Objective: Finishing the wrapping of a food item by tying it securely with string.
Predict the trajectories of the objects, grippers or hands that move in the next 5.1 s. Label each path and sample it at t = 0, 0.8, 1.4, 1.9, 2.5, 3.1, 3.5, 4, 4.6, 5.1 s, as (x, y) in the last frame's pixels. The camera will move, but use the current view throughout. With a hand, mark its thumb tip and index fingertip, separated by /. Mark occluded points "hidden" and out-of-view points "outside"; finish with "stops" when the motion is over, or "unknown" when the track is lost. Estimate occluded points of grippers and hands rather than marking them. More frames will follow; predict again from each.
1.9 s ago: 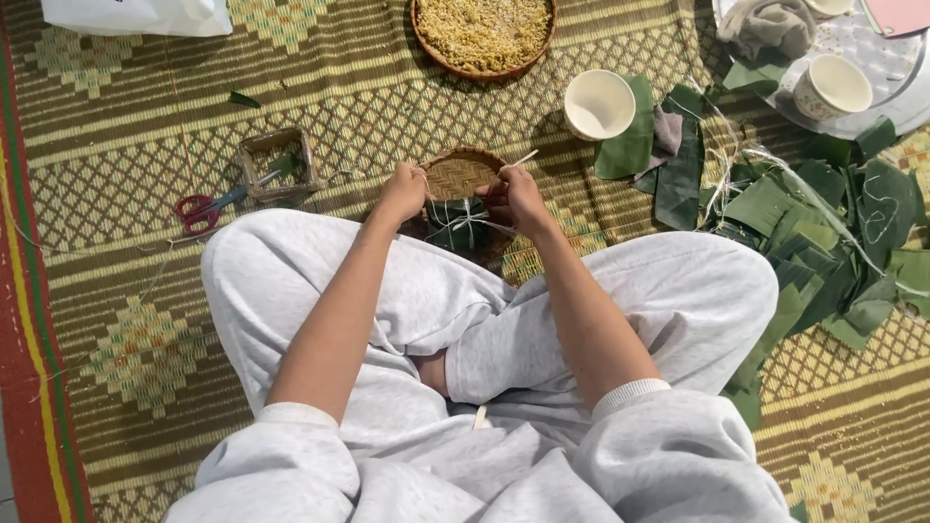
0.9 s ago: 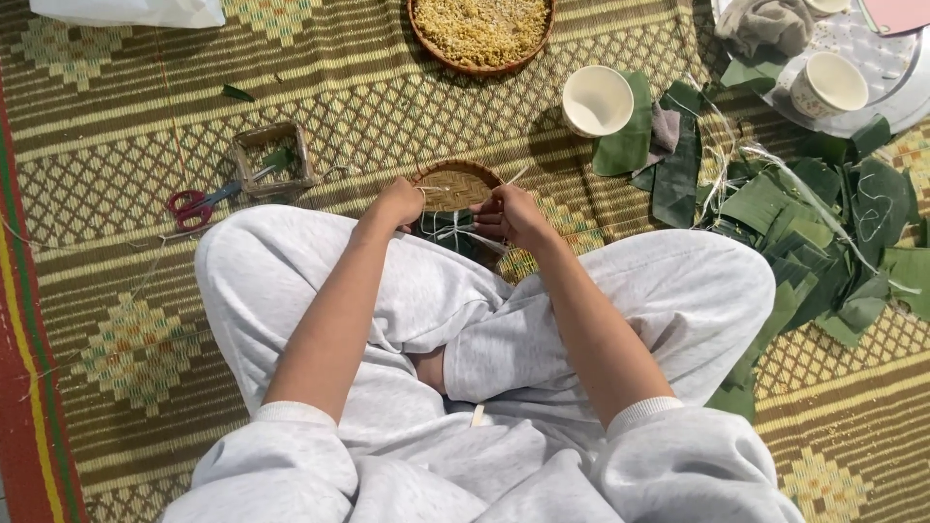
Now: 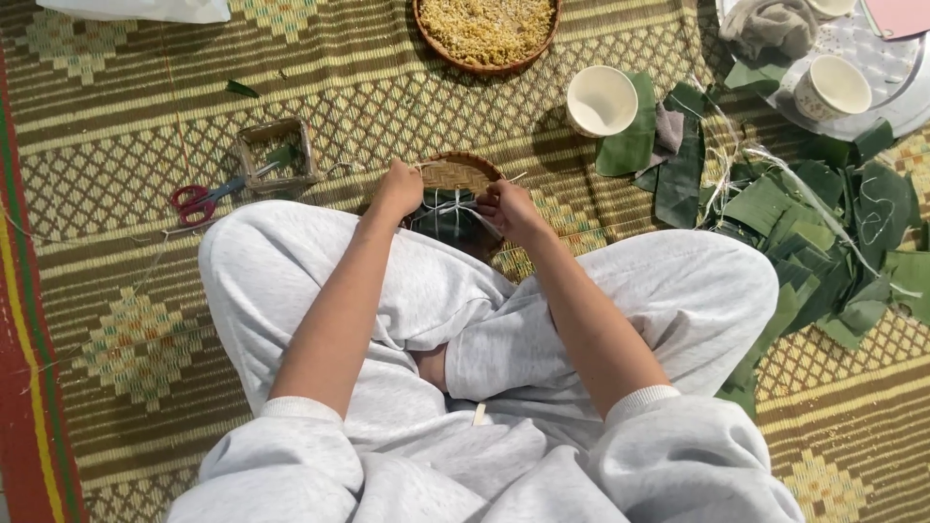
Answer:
left hand: (411, 171)/(396, 164) (411, 160)/(412, 166) (408, 191)/(400, 194) (427, 169)/(430, 176) (409, 169)/(410, 172) (416, 190)/(406, 197) (413, 182)/(405, 180) (429, 171)/(429, 177) (418, 173)/(408, 172) (422, 171)/(421, 177)
right hand: (490, 187)/(495, 192) (493, 196)/(488, 201) (487, 223)/(486, 234) (486, 199)/(479, 206) (492, 202)/(489, 206) (482, 227)/(483, 241) (481, 228)/(483, 240) (481, 218)/(479, 225) (497, 187)/(492, 190) (486, 195)/(482, 201)

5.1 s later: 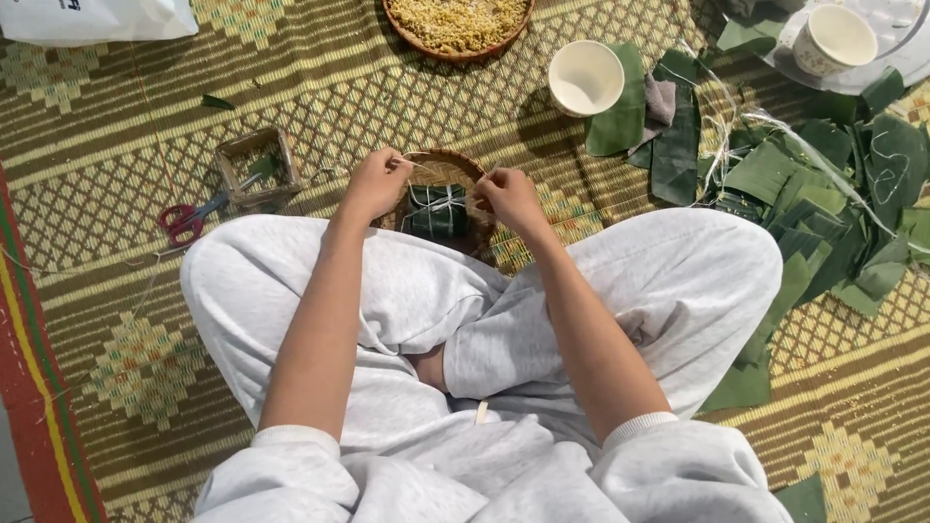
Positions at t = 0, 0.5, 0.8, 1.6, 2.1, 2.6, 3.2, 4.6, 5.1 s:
banana-leaf parcel tied with white string: (437, 211) (447, 204) (446, 203) (446, 203) (446, 205) (443, 200) (444, 197) stops
left hand: (408, 167)/(409, 173) (435, 147)/(428, 156) (451, 152)/(448, 158) (449, 149)/(451, 151) (456, 170)/(458, 185) (444, 165)/(453, 162) (454, 164)/(462, 170) (449, 151)/(452, 151) (444, 148)/(448, 146)
right hand: (477, 186)/(474, 192) (471, 185)/(468, 184) (470, 181)/(466, 180) (474, 172)/(474, 174) (457, 179)/(460, 176) (453, 152)/(458, 150) (455, 137)/(456, 136) (456, 179)/(470, 165) (461, 164)/(461, 160)

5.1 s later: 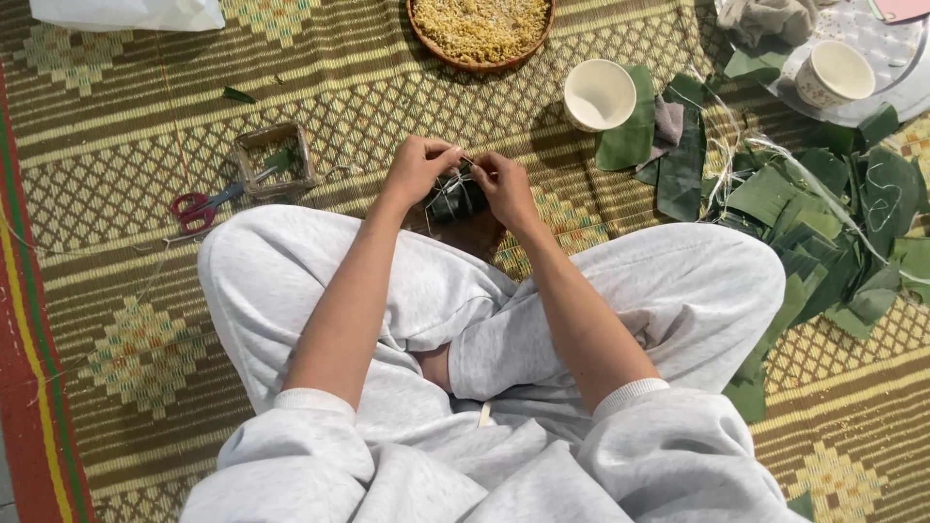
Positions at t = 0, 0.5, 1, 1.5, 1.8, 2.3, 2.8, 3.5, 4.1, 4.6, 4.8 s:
left hand: (457, 154)/(460, 152) (424, 125)/(436, 147) (448, 215)/(444, 165) (444, 216)/(442, 168) (438, 146)/(438, 162) (459, 153)/(459, 155) (459, 153)/(462, 146) (434, 181)/(447, 169) (456, 171)/(453, 165) (451, 156)/(454, 156) (445, 156)/(449, 153)
right hand: (471, 170)/(471, 166) (482, 167)/(480, 168) (483, 166)/(482, 170) (479, 177)/(477, 182) (475, 180)/(473, 176) (448, 181)/(446, 174) (438, 175)/(435, 169) (439, 166)/(439, 164) (443, 165)/(447, 159) (443, 169)/(446, 161) (455, 160)/(451, 151)

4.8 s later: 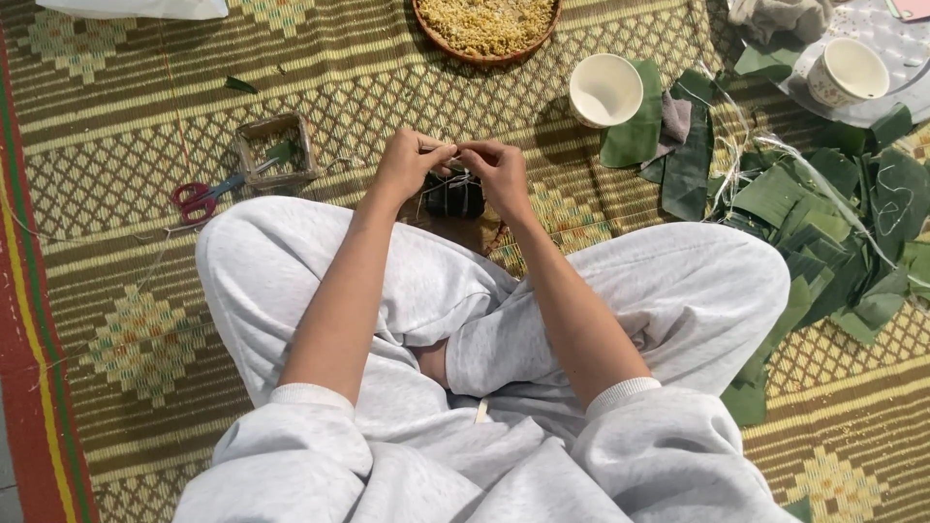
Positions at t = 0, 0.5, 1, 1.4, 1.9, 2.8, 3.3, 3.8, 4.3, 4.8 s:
left hand: (450, 151)/(453, 148) (450, 150)/(453, 158) (453, 152)/(456, 155) (451, 151)/(455, 151) (449, 152)/(455, 152) (447, 152)/(446, 162) (430, 157)/(415, 178) (454, 142)/(449, 155) (423, 156)/(415, 167) (439, 136)/(438, 147)
right hand: (459, 156)/(455, 145) (470, 171)/(469, 168) (463, 176)/(464, 172) (459, 165)/(464, 150) (459, 167)/(456, 157) (479, 166)/(473, 142) (483, 173)/(476, 152) (482, 178)/(476, 164) (483, 176)/(476, 163) (484, 180)/(478, 172)

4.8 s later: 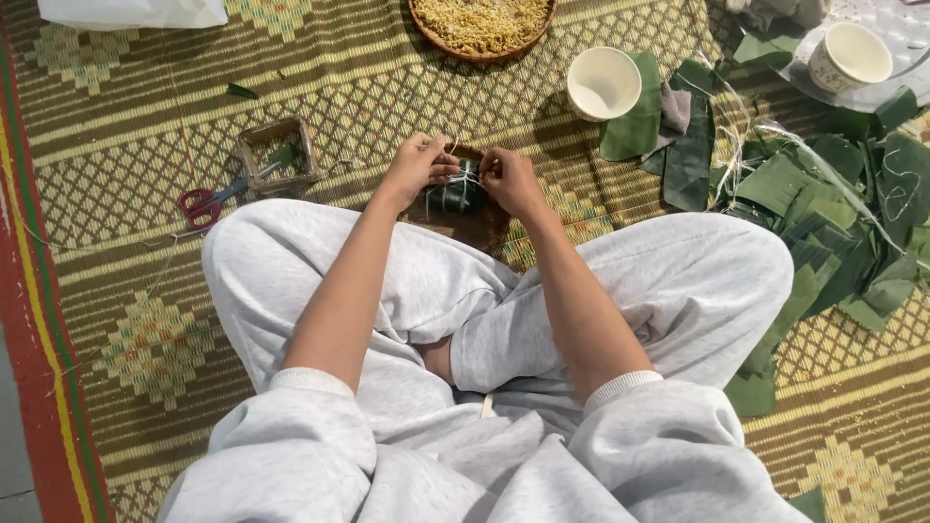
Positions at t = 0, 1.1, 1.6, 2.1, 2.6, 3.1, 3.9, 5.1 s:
left hand: (438, 135)/(438, 147) (431, 168)/(430, 170) (423, 166)/(420, 176) (446, 147)/(442, 151) (426, 151)/(420, 153) (420, 151)/(420, 156) (433, 155)/(427, 158) (432, 156)/(427, 162)
right hand: (485, 178)/(478, 170) (471, 171)/(472, 169) (472, 165)/(475, 164) (462, 155)/(464, 154) (465, 164)/(468, 165) (460, 160)/(466, 163) (458, 142)/(457, 146) (459, 141)/(458, 145)

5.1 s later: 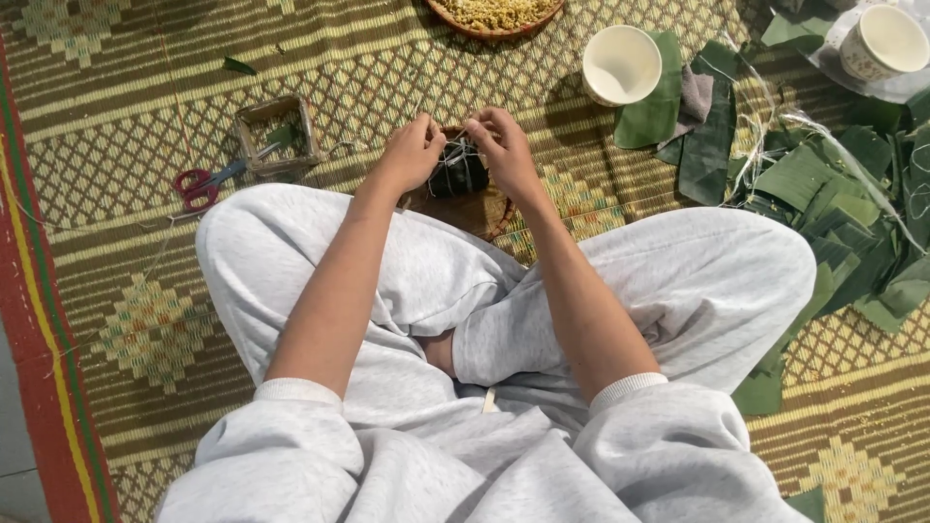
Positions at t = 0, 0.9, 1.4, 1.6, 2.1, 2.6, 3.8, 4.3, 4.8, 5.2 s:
left hand: (440, 139)/(435, 145) (427, 154)/(426, 161) (419, 157)/(419, 163) (416, 157)/(415, 162) (412, 148)/(419, 160) (426, 127)/(425, 134) (440, 123)/(436, 133) (437, 118)/(438, 126) (435, 121)/(436, 126) (437, 128)/(437, 131)
right hand: (469, 123)/(468, 128) (500, 149)/(499, 152) (496, 153)/(495, 157) (495, 156)/(498, 159) (499, 155)/(500, 158) (484, 127)/(482, 132) (494, 118)/(490, 123) (491, 112)/(487, 121) (496, 115)/(490, 125) (513, 129)/(506, 131)

